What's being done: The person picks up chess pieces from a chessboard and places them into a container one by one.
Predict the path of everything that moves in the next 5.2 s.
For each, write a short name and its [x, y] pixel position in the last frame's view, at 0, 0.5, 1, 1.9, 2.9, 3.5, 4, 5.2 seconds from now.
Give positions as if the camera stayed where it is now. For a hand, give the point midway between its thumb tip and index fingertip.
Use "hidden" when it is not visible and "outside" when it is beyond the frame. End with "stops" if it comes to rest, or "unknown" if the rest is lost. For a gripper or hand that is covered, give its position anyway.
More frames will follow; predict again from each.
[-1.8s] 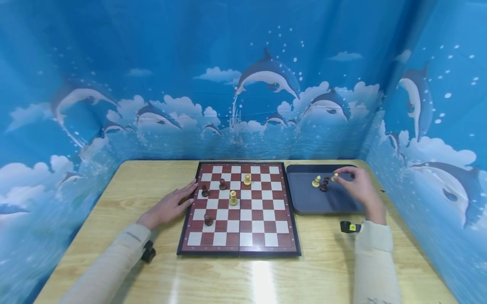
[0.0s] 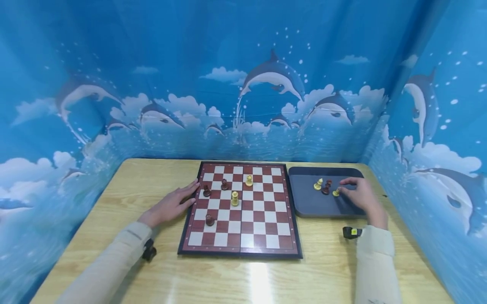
cream rook: [250, 181] [250, 181] [250, 181] [250, 181] [248, 181] [247, 174] [261, 179] [296, 176]
right hand: [340, 186] [336, 182] [318, 178] [261, 174] [245, 181] [246, 173] [260, 179] [293, 175]

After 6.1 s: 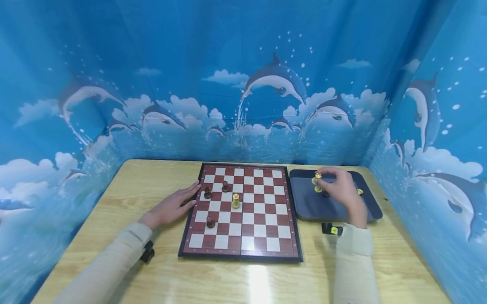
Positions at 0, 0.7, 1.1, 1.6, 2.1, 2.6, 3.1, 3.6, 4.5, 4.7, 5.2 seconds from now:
cream rook: [317, 179] [328, 184] [330, 188] [329, 191] [323, 196] [317, 193] stops
right hand: [315, 176] [327, 181] [329, 186] [328, 189] [326, 191] [327, 185] [320, 179] [304, 178] [243, 196] [236, 199] [233, 203]

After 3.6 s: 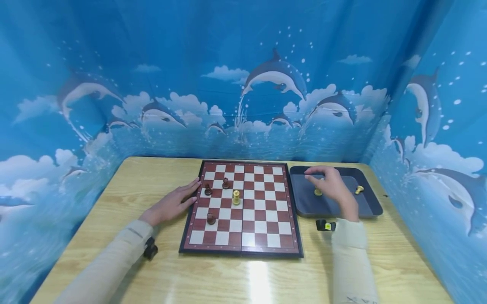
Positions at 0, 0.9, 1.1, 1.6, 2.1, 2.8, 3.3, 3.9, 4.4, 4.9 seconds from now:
tall cream queen: [237, 198] [237, 198] [237, 198] [236, 199] [238, 201] [257, 185] [271, 178] [282, 175] [292, 173] [301, 172]
right hand: [304, 175] [244, 193] [237, 196] [233, 200] [235, 201] [253, 183] [268, 175] [280, 172] [290, 168] [299, 167]

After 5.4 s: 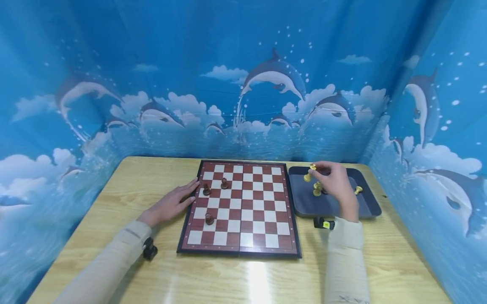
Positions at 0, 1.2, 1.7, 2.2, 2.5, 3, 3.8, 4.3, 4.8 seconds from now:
tall cream queen: [310, 173] [312, 179] [302, 204] stops
right hand: [310, 168] [312, 175] [312, 175] [309, 173] [301, 173] [283, 174] [241, 192] [215, 212] [207, 218]

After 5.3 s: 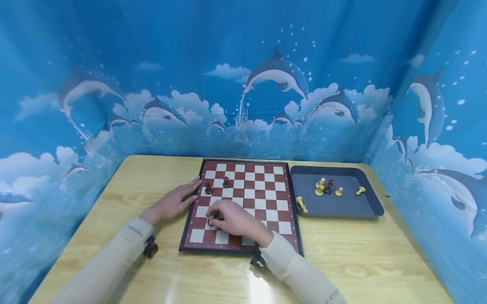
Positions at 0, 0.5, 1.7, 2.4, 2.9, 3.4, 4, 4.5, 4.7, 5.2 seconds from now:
dark brown chess piece: [212, 219] [218, 202] [245, 182] [264, 178] [284, 174] [304, 174] [317, 174] [315, 176] [301, 194] [301, 194]
right hand: [206, 219] [211, 203] [238, 182] [260, 175] [280, 171] [301, 168] [315, 169] [312, 172] stops

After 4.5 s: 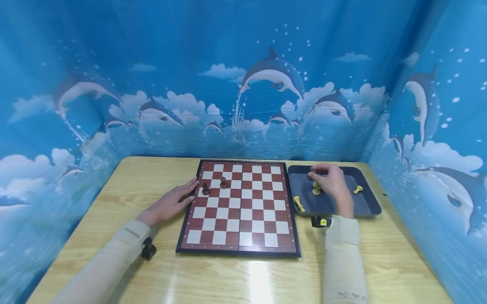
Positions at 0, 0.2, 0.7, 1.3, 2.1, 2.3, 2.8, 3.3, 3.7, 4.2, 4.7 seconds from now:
dark brown chess piece: [310, 176] [297, 194] stops
dark brown pawn: [223, 183] [223, 183] [223, 183] [223, 183] [223, 183] [223, 184] [221, 176] [220, 172] [223, 172] [236, 177] [249, 177]
right hand: [309, 172] [309, 172] [308, 172] [289, 170] [223, 180] [221, 181] [217, 177] [216, 172] [218, 173] [232, 179] [246, 177]

